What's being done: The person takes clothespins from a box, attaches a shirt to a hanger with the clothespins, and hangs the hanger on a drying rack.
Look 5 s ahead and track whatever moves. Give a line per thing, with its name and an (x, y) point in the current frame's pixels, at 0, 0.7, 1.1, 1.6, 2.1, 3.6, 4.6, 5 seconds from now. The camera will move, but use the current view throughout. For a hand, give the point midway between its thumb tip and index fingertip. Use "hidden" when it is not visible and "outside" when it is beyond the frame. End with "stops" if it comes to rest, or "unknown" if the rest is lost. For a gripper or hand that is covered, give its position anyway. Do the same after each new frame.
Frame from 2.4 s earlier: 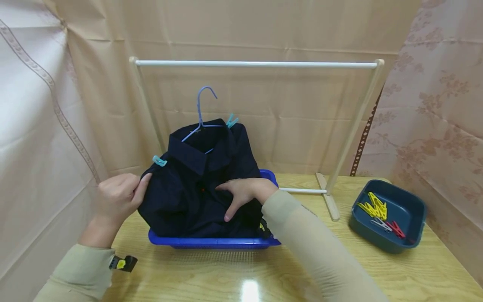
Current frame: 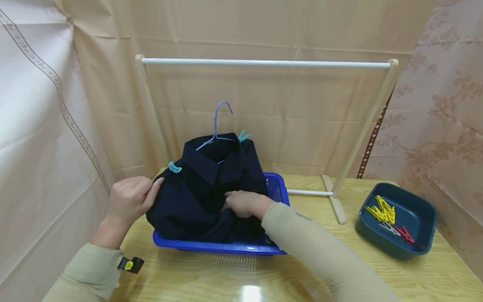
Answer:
navy shirt pinned to a blue hanger: (212, 192) (211, 189) (210, 187) (209, 184) (210, 178) (215, 156) (234, 153) (246, 155)
left hand: (154, 191) (150, 190) (149, 190) (148, 189) (146, 187) (138, 178) (155, 177) (168, 177)
right hand: (228, 211) (229, 206) (228, 199) (231, 188) (235, 180) (247, 152) (269, 143) (281, 143)

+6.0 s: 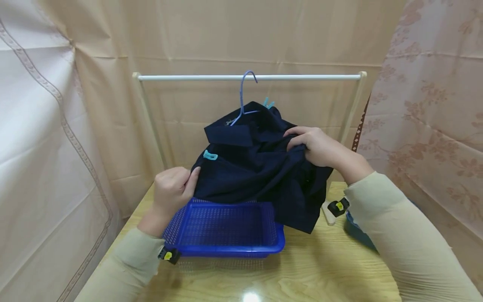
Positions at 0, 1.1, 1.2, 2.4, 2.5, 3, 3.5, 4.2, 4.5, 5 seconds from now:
navy shirt pinned to a blue hanger: (264, 163) (293, 166) (293, 167) (299, 182) (299, 183) (299, 189) (297, 193) (296, 196) stops
left hand: (192, 179) (223, 179) (224, 179) (234, 183) stops
right hand: (296, 148) (326, 152) (327, 152) (326, 171) (325, 173) (322, 183) (314, 196) (318, 198) (323, 189) (332, 157)

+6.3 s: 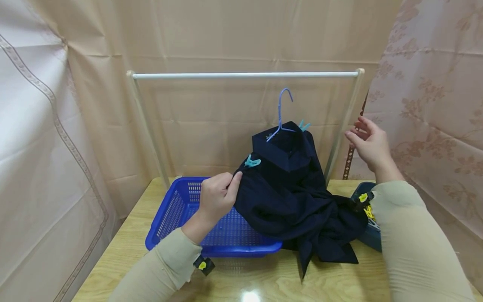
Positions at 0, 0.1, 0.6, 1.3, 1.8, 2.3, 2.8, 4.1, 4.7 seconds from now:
navy shirt pinned to a blue hanger: (295, 195) (295, 196) (294, 195) (293, 191) (295, 184) (297, 176) (295, 172) (302, 192) (304, 194)
left hand: (235, 185) (235, 185) (234, 184) (232, 179) (237, 166) (240, 144) (240, 130) (271, 155) (277, 168)
right hand: (353, 123) (350, 124) (343, 127) (342, 130) (342, 130) stops

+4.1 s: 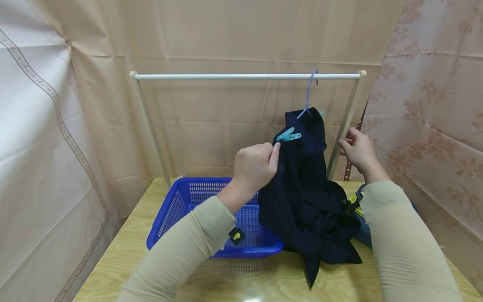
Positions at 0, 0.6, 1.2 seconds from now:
left hand: (274, 155) (280, 168) (251, 160)

